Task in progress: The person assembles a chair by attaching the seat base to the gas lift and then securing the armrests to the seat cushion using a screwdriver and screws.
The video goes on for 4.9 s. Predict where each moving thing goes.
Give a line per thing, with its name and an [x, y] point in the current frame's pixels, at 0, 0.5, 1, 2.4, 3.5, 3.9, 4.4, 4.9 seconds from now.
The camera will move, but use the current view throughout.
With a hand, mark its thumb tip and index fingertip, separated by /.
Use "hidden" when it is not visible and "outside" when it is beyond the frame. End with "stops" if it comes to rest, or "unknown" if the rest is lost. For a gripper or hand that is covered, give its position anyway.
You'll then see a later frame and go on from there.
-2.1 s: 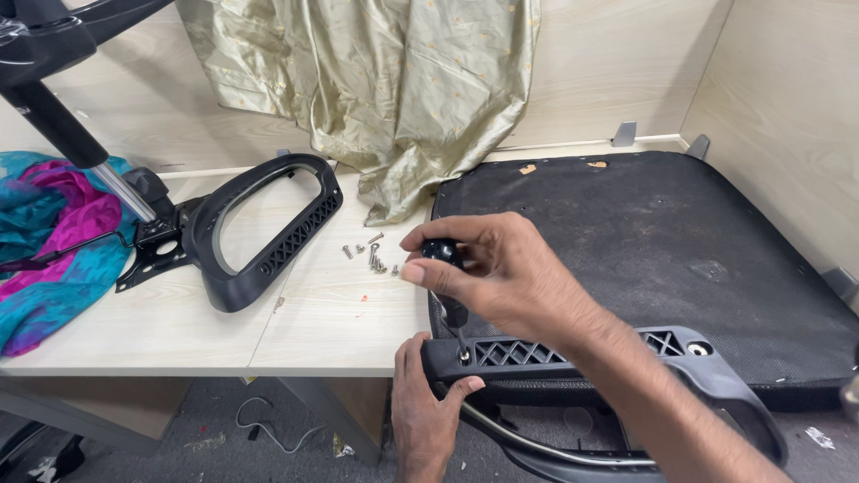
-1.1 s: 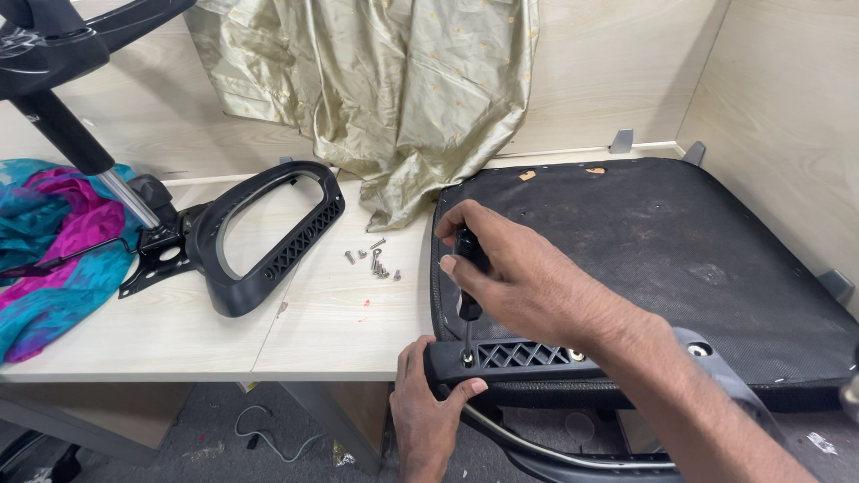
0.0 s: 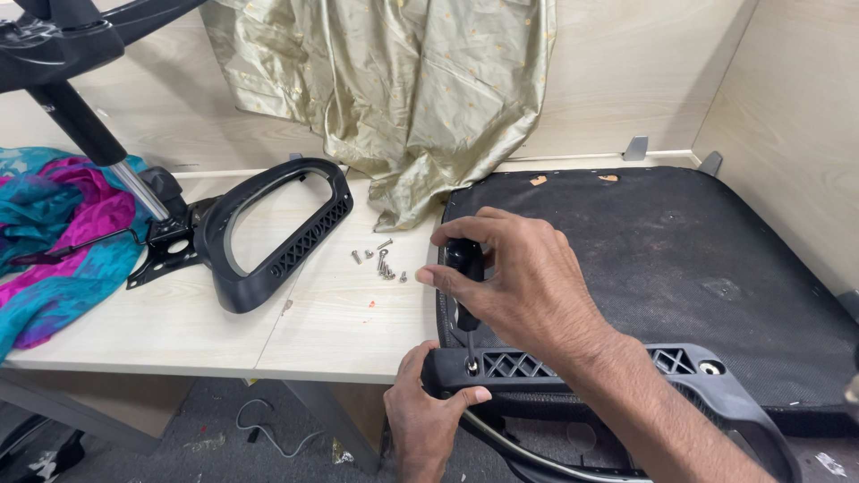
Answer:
black-handled screwdriver: [467, 301] [487, 238] [443, 241] [410, 271] [597, 344] [712, 424] [736, 453] [732, 443]
silver screw: hidden hidden hidden hidden [524, 264] [602, 324] [627, 350] [624, 351]
left hand: [497, 389]/[441, 344] [443, 332]/[424, 335] [390, 296]/[380, 286] [384, 272]/[378, 283] [520, 278]/[516, 286] [600, 335]/[593, 335] [603, 410]/[567, 345] [607, 407]/[571, 348]
right hand: [424, 285]/[441, 243] [479, 170]/[484, 169] [480, 168]/[467, 177] [422, 208]/[425, 225] [536, 241]/[537, 256] [619, 313]/[612, 321] [644, 350]/[637, 353] [642, 355]/[633, 356]

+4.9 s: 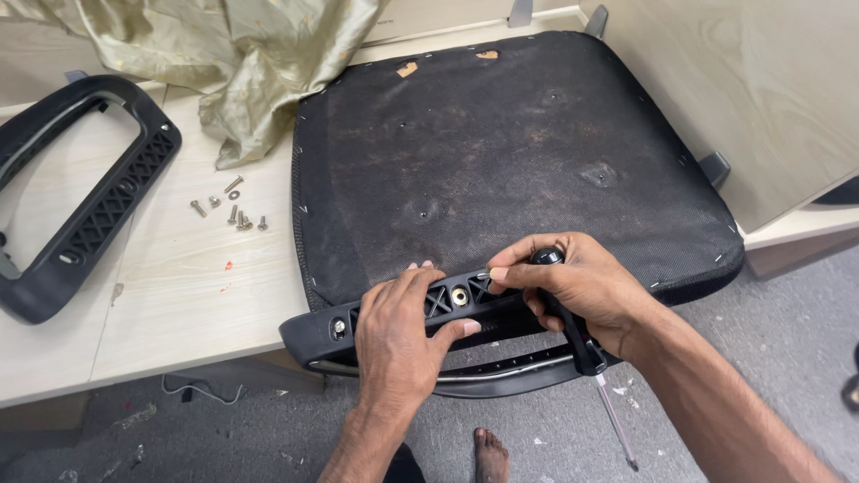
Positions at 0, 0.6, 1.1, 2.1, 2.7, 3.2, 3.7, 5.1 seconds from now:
black-handled screwdriver: [581, 346] [594, 331] [581, 332] [554, 324] [537, 316] [550, 266] [497, 244] [486, 265]
black armrest with lattice mount: [463, 333] [467, 334] [466, 334] [462, 342] [475, 348] [483, 351] [468, 355] [471, 361]
silver screw: [485, 275] [487, 275] [469, 282] [456, 297] [460, 299] [461, 301] [451, 309] [459, 317]
left hand: [479, 330]/[440, 276] [480, 332]/[441, 277] [480, 334]/[439, 279] [476, 335]/[443, 277] [483, 336]/[448, 284] [472, 312]/[460, 297] [460, 317]/[451, 301] [455, 323]/[457, 311]
right hand: [500, 278]/[495, 277] [497, 275]/[498, 277] [482, 280]/[480, 280] [470, 295]/[466, 291] [465, 302]/[477, 300] [527, 216]/[532, 163] [490, 213]/[519, 118] [462, 242]/[471, 159]

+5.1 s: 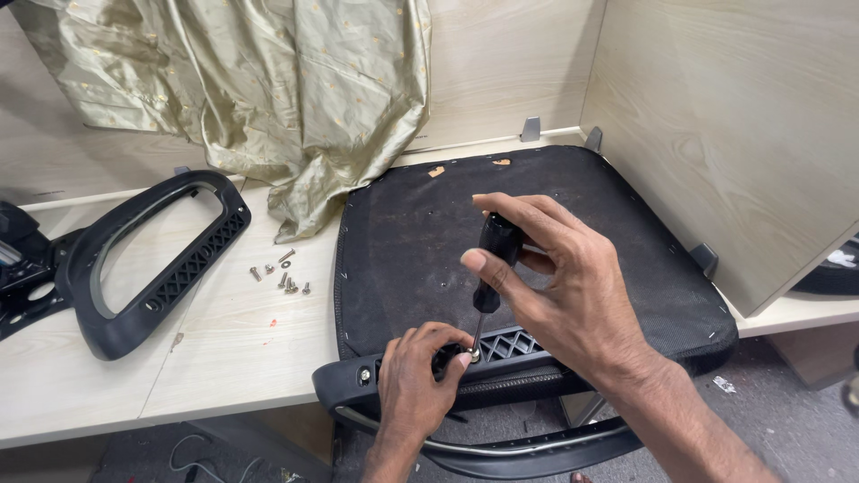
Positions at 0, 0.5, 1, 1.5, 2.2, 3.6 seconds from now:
black-handled screwdriver: [490, 282] [496, 277] [477, 281] [484, 279] [462, 286] [471, 283]
left hand: [470, 361]/[472, 351] [488, 378]/[468, 345] [482, 374]/[466, 339] [482, 359]/[465, 336] [473, 348]/[463, 342] [488, 369]/[466, 336]
right hand: [472, 262]/[479, 207] [479, 251]/[510, 200] [486, 244]/[466, 196] [456, 252]/[484, 209] [460, 262]/[447, 222] [482, 234]/[461, 191]

